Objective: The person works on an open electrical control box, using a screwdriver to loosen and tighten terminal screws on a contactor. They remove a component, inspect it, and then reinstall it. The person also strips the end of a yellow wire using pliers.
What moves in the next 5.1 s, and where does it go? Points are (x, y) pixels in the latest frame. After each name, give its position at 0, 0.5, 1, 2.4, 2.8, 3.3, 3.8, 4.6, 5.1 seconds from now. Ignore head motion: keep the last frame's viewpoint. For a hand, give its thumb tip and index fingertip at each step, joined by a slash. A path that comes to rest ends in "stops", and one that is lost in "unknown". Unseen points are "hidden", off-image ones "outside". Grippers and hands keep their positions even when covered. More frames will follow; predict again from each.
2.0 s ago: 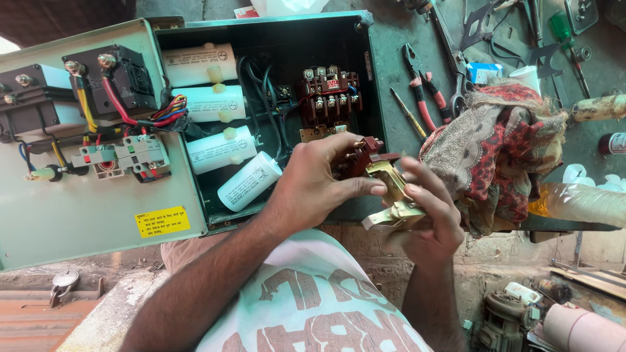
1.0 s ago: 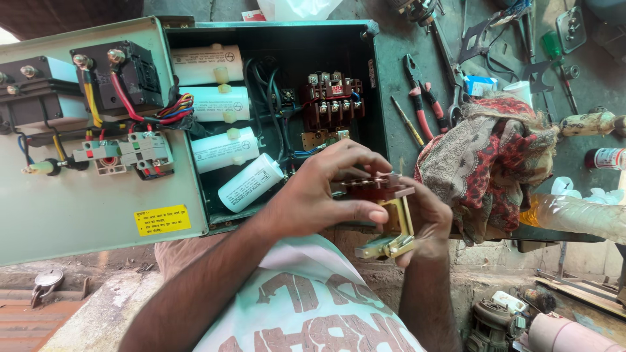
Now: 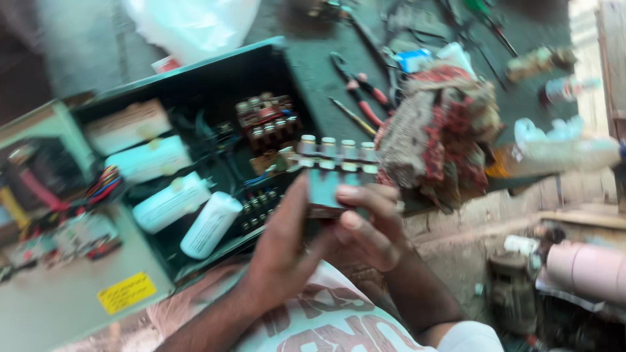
maroon and brass contactor part: (335, 178) (377, 176) (390, 194) (382, 200) (378, 204) (373, 204) (371, 198) (372, 181) (371, 182)
red and beige patterned rag: (437, 135) (436, 111) (451, 111) (426, 136) (418, 127) (423, 134) (415, 128) (426, 141) (429, 133)
left hand: (339, 234)/(320, 175) (374, 211)/(366, 181) (381, 227)/(375, 199) (371, 232)/(361, 206) (368, 229)/(355, 205) (360, 228)/(351, 206) (355, 222)/(345, 199) (358, 212)/(348, 188) (365, 215)/(355, 181)
right hand: (324, 225)/(348, 215) (432, 156)/(443, 149) (422, 169)/(435, 164) (458, 155)/(468, 150) (398, 190)/(400, 187) (448, 190)/(453, 188) (395, 207)/(394, 207) (421, 208)/(437, 206) (378, 210)/(384, 183)

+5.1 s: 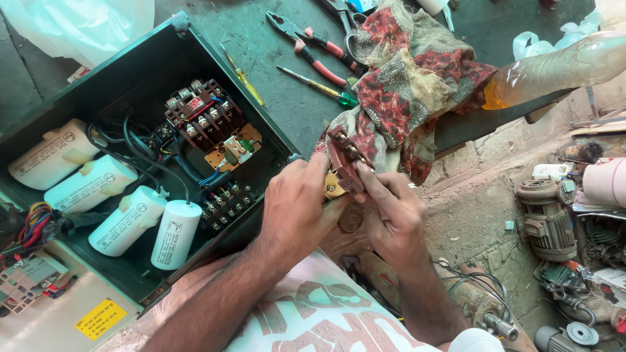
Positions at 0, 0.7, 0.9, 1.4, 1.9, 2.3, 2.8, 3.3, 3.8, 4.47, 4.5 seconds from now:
maroon and brass contactor part: (342, 168) (363, 214) (359, 219) (338, 150) (331, 164) (275, 156) (257, 159) (249, 155) (244, 137) stops
red and beige patterned rag: (409, 93) (411, 81) (403, 84) (420, 85) (380, 94) (380, 94) (380, 94) (380, 94) (405, 70) (406, 57) (407, 58)
left hand: (347, 200)/(330, 167) (342, 236)/(342, 211) (334, 237)/(340, 216) (350, 194)/(339, 165) (327, 201)/(309, 172) (138, 228)/(134, 213) (128, 215)/(126, 204) (140, 204)/(140, 194) (107, 208)/(99, 199) (115, 193)/(102, 182) (117, 193)/(105, 182)
right hand: (362, 192)/(360, 164) (421, 181)/(423, 174) (401, 190)/(387, 193) (443, 105)/(510, 50) (331, 192)/(346, 129) (304, 187)/(268, 133) (276, 181)/(233, 139) (271, 177)/(229, 133) (334, 33)/(331, 12) (342, 108)/(346, 92) (337, 95)/(341, 81)

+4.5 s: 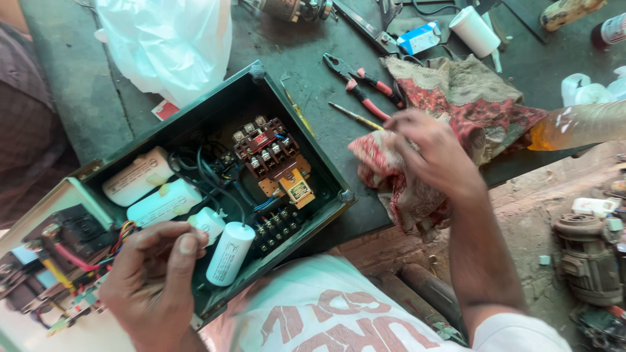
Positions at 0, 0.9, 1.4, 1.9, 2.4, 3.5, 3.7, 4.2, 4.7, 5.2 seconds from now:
maroon and brass contactor part: (294, 186) (294, 186) (310, 200) (319, 193) (321, 193) (321, 192) (320, 191) (320, 190) (317, 199) (316, 198)
red and beige patterned rag: (452, 125) (440, 182) stops
green-handled screwdriver: (367, 121) (353, 98) (438, 115) (370, 157) (357, 164) (356, 160) (356, 158) (356, 166) (341, 176) (348, 165)
left hand: (187, 237)/(178, 225) (276, 212)/(283, 205) (326, 224)/(295, 175) (316, 222)/(293, 179) (316, 221)/(293, 178) (315, 222)/(291, 183) (316, 222)/(291, 183) (316, 222)/(291, 182) (303, 225)/(302, 184) (261, 225)/(248, 192)
right hand: (383, 153)/(387, 141) (341, 164)/(370, 124) (447, 170)/(519, 105) (368, 199)/(393, 168) (353, 215)/(357, 195) (322, 222)/(330, 189) (319, 215)/(325, 178) (324, 224)/(319, 212) (366, 274)/(346, 254) (350, 172)/(355, 191)

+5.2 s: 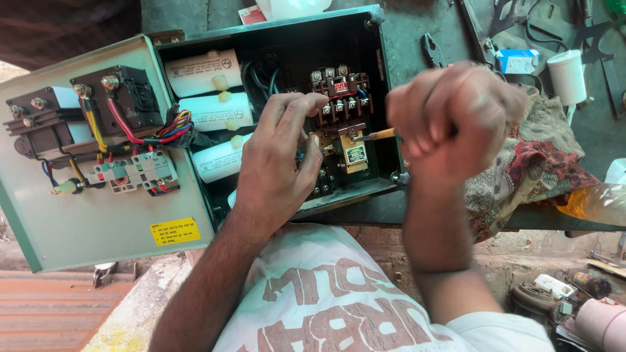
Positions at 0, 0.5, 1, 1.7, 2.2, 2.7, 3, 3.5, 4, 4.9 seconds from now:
green-handled screwdriver: (389, 133) (376, 130) (379, 129) (393, 123) (380, 127) (378, 137) (365, 135) (372, 131) (351, 115) (449, 169)
left hand: (314, 141)/(323, 97) (304, 142)/(310, 103) (295, 140)/(298, 104) (292, 140)/(297, 110) (294, 148)/(297, 122) (314, 170)/(308, 155) (335, 218)/(331, 208) (342, 216)/(332, 209) (331, 208)/(326, 206) (333, 168)/(357, 121)
right hand: (486, 95)/(453, 130) (471, 122)/(470, 134) (476, 126)/(468, 147) (482, 80)/(460, 119) (474, 106)/(465, 123) (474, 142)/(467, 145) (445, 135)/(447, 150) (460, 124)/(455, 137) (430, 111)/(442, 134) (584, 192)/(530, 208)

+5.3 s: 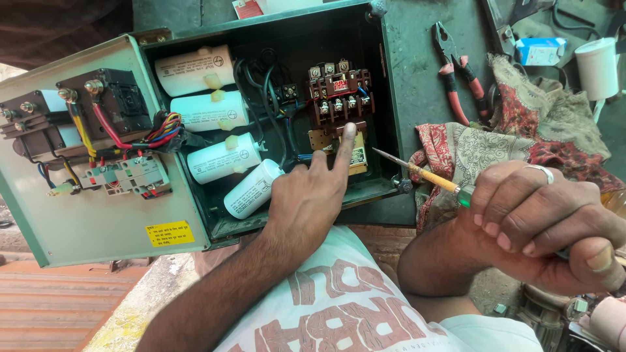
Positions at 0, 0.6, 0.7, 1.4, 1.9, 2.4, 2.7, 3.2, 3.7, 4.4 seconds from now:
green-handled screwdriver: (452, 188) (448, 184) (448, 184) (454, 182) (470, 172) (437, 159) (444, 170) (404, 165) (357, 148) (350, 148)
left hand: (329, 183)/(349, 128) (325, 187)/(341, 129) (325, 184)/(341, 126) (328, 189)/(335, 126) (329, 185)/(322, 127) (320, 182)/(335, 127) (326, 181)/(335, 127) (329, 183)/(334, 128) (329, 186)/(331, 128) (322, 181)/(318, 121)
right hand: (607, 246)/(534, 248) (593, 240)/(530, 241) (592, 239)/(530, 241) (602, 238)/(538, 240) (599, 241)/(544, 232) (541, 200)/(505, 208) (553, 217)/(516, 224) (526, 202)/(479, 219) (443, 179)/(446, 193) (438, 176)/(438, 193)

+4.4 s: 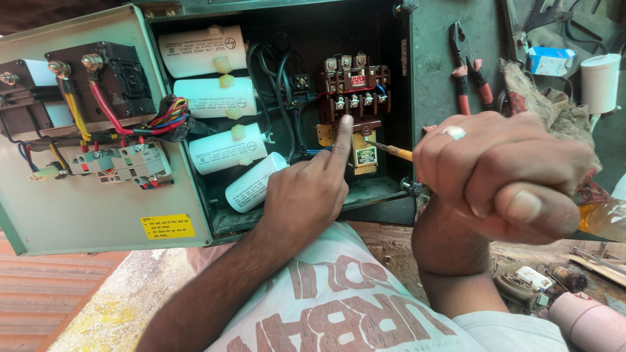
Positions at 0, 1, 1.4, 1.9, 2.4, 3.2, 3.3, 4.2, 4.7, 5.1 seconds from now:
green-handled screwdriver: (405, 154) (427, 175) (427, 185) (434, 179) (436, 178) (513, 133) (507, 139) outside outside outside
white cylindrical capacitor: (253, 183) (291, 166) (291, 165) (263, 167) (259, 158) (255, 176) (255, 176) (255, 176) (255, 176) hidden
left hand: (340, 179)/(343, 116) (286, 217)/(268, 178) (284, 202)/(268, 180) (289, 234)/(286, 172) (269, 192)/(284, 158) (202, 244)/(187, 244) (235, 246)/(218, 238) outside outside outside
right hand: (522, 198)/(496, 210) (539, 209)/(494, 222) (533, 221)/(486, 231) (550, 213)/(500, 224) (552, 220)/(501, 228) (511, 164)/(532, 171) (509, 163)/(539, 173) outside outside outside

